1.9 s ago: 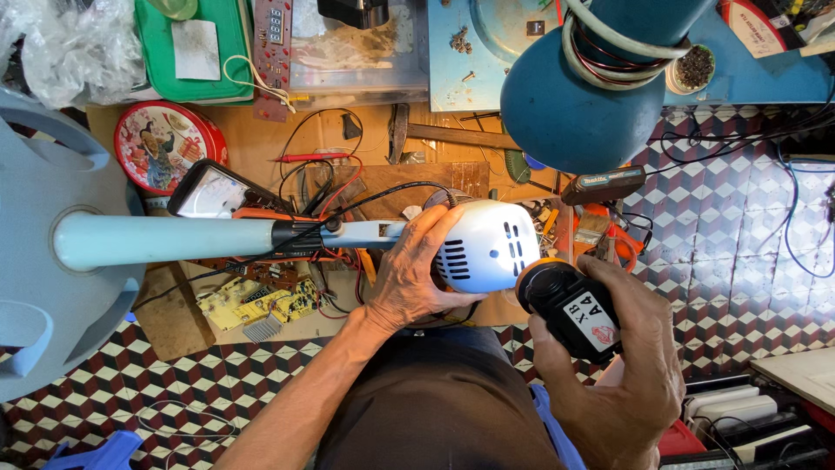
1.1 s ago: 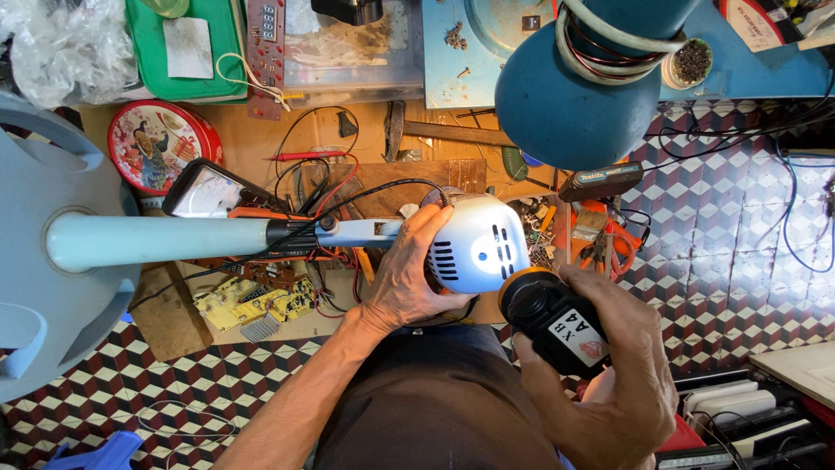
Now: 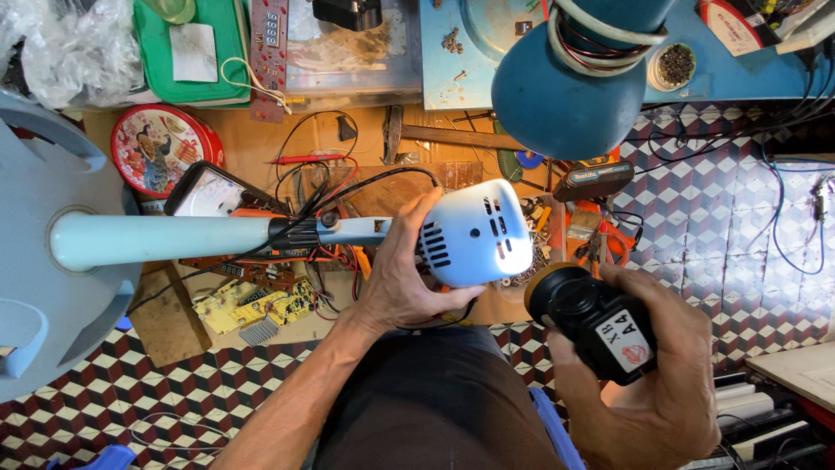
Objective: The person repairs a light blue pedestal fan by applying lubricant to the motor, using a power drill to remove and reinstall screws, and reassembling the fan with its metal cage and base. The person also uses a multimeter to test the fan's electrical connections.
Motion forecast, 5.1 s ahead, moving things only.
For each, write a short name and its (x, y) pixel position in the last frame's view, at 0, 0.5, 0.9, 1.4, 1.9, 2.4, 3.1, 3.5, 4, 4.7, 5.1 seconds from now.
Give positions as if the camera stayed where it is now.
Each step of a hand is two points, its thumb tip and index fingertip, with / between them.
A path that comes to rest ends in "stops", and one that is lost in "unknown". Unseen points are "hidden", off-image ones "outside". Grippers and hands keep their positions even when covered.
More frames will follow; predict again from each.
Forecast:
light blue pedestal fan: (193, 236) (199, 219) stops
light blue vented motor cover: (472, 235) (411, 153) (435, 175) (474, 230) (475, 233) (482, 238) (481, 205) (480, 192) (479, 188) (493, 186) (484, 188)
black headlamp with white label: (592, 320) (605, 325) (612, 333) (597, 330) (586, 325) (616, 312) (642, 333) (628, 337) (622, 320) (603, 306) (599, 282)
left hand: (480, 296)/(438, 192) (371, 172)/(355, 127) (425, 228)/(365, 139) (471, 288)/(447, 194) (467, 283)/(451, 195) (468, 290)/(464, 198) (463, 254)/(466, 158) (463, 235)/(462, 140) (470, 232)/(460, 135) (482, 233)/(487, 133) (474, 239)/(473, 136)
right hand: (549, 333)/(601, 264) (573, 339)/(654, 283) (575, 347)/(654, 291) (568, 335)/(638, 287) (558, 329)/(621, 283) (590, 320)/(648, 276) (613, 336)/(667, 304) (604, 339)/(649, 313) (600, 321)/(639, 295) (581, 308)/(615, 280) (583, 285)/(605, 259)

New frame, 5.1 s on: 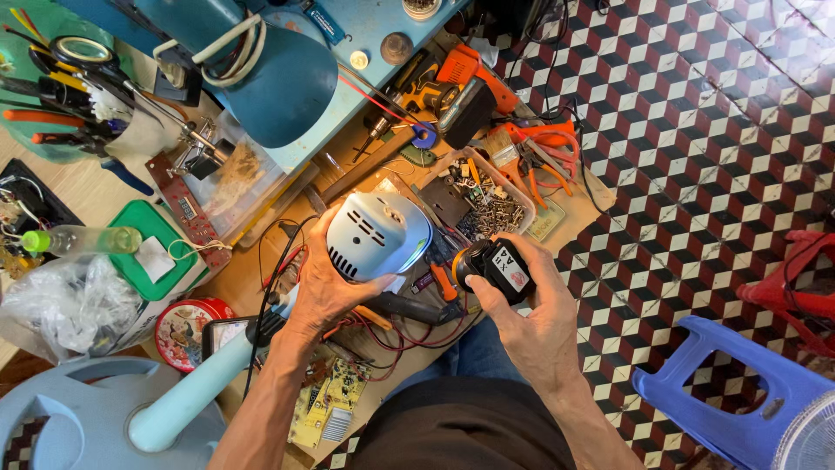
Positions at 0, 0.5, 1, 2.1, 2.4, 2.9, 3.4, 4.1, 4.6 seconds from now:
light blue pedestal fan: (211, 377) (211, 377) (211, 377) (196, 351) (199, 349) (195, 343) (196, 339) (199, 334) (198, 332)
black headlamp with white label: (496, 269) (510, 195) (376, 172) (73, 266) (63, 272) (66, 277) (87, 274) (48, 271) (25, 306)
right hand: (475, 283)/(494, 242) (491, 236)/(515, 195) (449, 247)/(473, 181) (351, 271)/(340, 205) (347, 268)/(340, 199) (347, 279)/(336, 210) (351, 283)/(347, 211) (346, 273)/(330, 199) (337, 313)/(309, 233)

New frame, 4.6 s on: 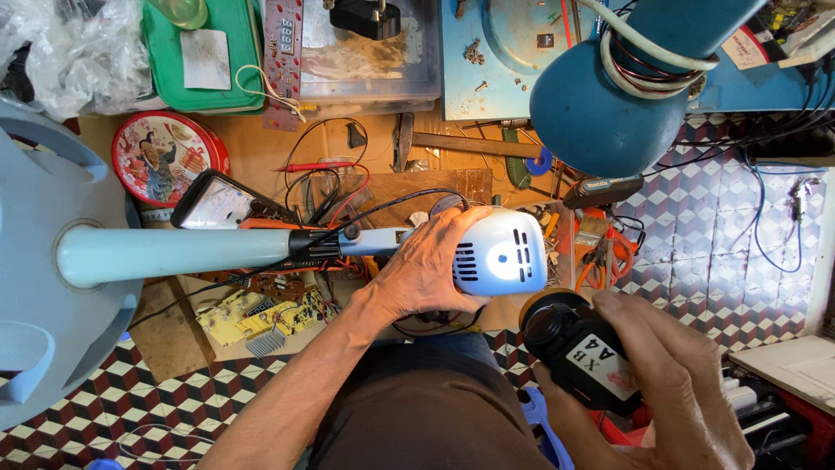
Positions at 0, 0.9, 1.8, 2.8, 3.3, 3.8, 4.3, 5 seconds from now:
light blue pedestal fan: (206, 251) (172, 290) (238, 249) (256, 246) (228, 252) (225, 258) (233, 253) (232, 244)
light blue vented motor cover: (497, 252) (491, 272) (502, 249) (508, 244) (515, 259) (517, 267) (516, 247) (524, 243)
black headlamp with white label: (582, 350) outside outside outside outside stops
small screw: hidden hidden hidden hidden hidden hidden (570, 164) (533, 248)
left hand: (481, 305)/(485, 207) (476, 323)/(477, 225) (493, 298)/(489, 201) (498, 299)/(492, 198) (501, 311)/(504, 212) (499, 319)/(508, 221) (500, 302)/(506, 202) (513, 294)/(517, 199)
right hand: (544, 374)/(605, 301) (568, 375)/(608, 308) (834, 69)/outside (786, 39)/(820, 34) (623, 179)/(630, 167) (516, 103)/(521, 79) (570, 171)/(574, 164) (534, 259)/(537, 244)

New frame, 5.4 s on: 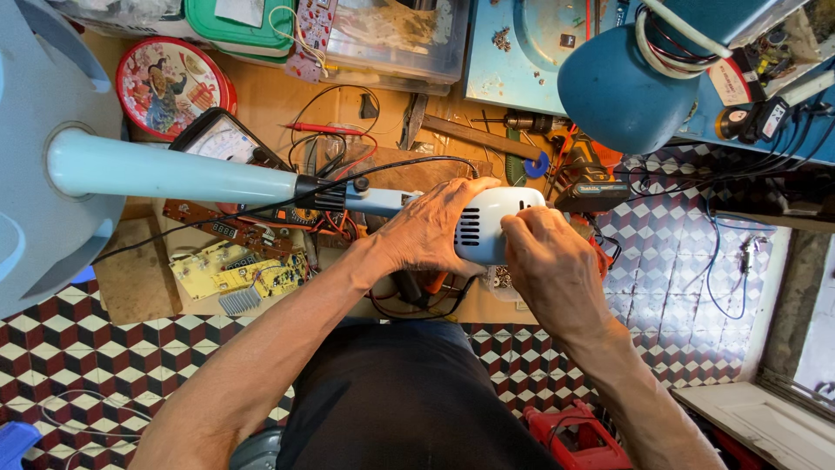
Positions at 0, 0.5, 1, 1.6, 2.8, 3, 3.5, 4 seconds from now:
light blue pedestal fan: (209, 180) (214, 173) (216, 181) (217, 187) (226, 215) (222, 211) stops
light blue vented motor cover: (496, 225) (501, 226) (501, 223) (481, 223) (502, 215) (505, 213) (507, 210) (511, 209)
yellow and black cordless drill: (579, 159) (579, 159) (579, 159) (571, 178) (750, 285) (783, 352) (756, 316) (744, 293)
left hand: (482, 278)/(494, 184) (485, 275)/(498, 182) (485, 274)/(495, 179) (462, 272)/(477, 178) (487, 264)/(492, 170) stops
right hand: (506, 238)/(508, 225) (506, 234)/(517, 227) (525, 261)/(536, 238) (576, 144)/(582, 139) (700, 294)/(718, 280) (806, 355)/(800, 312) (711, 355)/(721, 333) (687, 341)/(692, 322)

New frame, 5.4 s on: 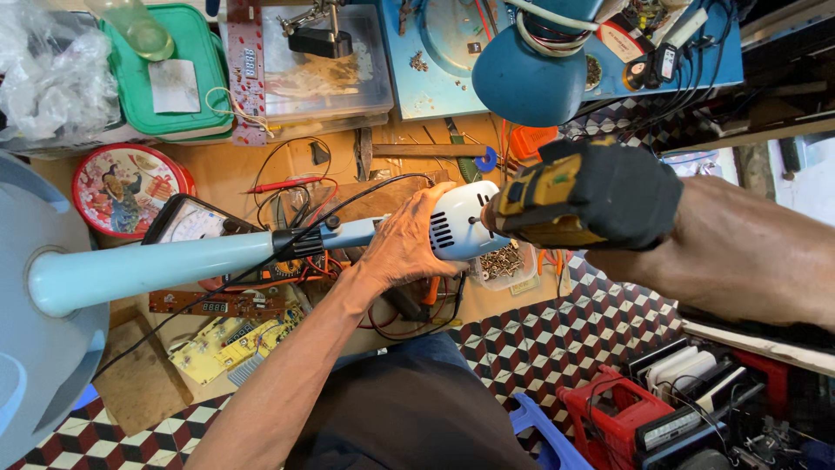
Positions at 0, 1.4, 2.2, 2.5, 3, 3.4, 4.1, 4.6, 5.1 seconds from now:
light blue pedestal fan: (189, 261) (186, 258) (189, 263) (197, 272) (199, 269) (194, 267) (183, 264) (194, 261) (211, 267)
yellow and black cordless drill: (587, 202) (554, 212) (553, 189) (530, 156) (524, 141) (511, 145) (518, 154) (534, 180) (622, 279)
left hand: (461, 270)/(449, 182) (459, 274)/(442, 185) (456, 275)/(442, 185) (458, 274)/(446, 186) (462, 271)/(447, 181) (462, 263)/(447, 179) (460, 265)/(444, 179) (456, 266)/(442, 179) (457, 247)/(453, 163)
right hand: (605, 251)/(552, 218) (579, 263)/(575, 238) (543, 258)/(515, 204) (535, 247)/(517, 193) (542, 236)/(523, 195) (561, 230)/(550, 198) (561, 231)/(555, 200) (613, 251)/(615, 232) (624, 298)/(626, 289)

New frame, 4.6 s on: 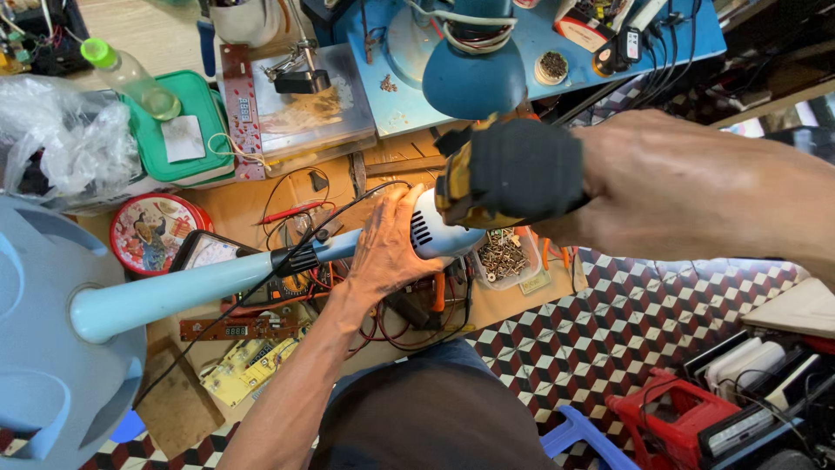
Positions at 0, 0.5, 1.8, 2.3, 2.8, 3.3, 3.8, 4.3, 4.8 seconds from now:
light blue pedestal fan: (198, 286) (211, 288) (255, 258) (144, 242) (143, 235) (184, 220) (262, 191) (258, 188) (220, 193)
light blue vented motor cover: (445, 226) (440, 210) (458, 211) (406, 183) (391, 179) (381, 187) (378, 172) stops
yellow and black cordless drill: (515, 176) (620, 262) (498, 247) (489, 211) stops
left hand: (446, 265)/(420, 185) (445, 247)/(428, 169) (458, 251)/(437, 180) (330, 197)/(335, 194) (324, 177)/(333, 184) (327, 171)/(330, 168) (326, 158)/(337, 154) (330, 159)/(339, 156) (317, 161)/(335, 158)
right hand: (571, 225)/(574, 208) (606, 274)/(608, 265) (507, 258)/(523, 256) (440, 212)/(435, 184) (436, 204)/(429, 182) (444, 190)/(436, 181) (448, 179)/(433, 176) (442, 169)/(442, 185) (441, 190)/(418, 184)

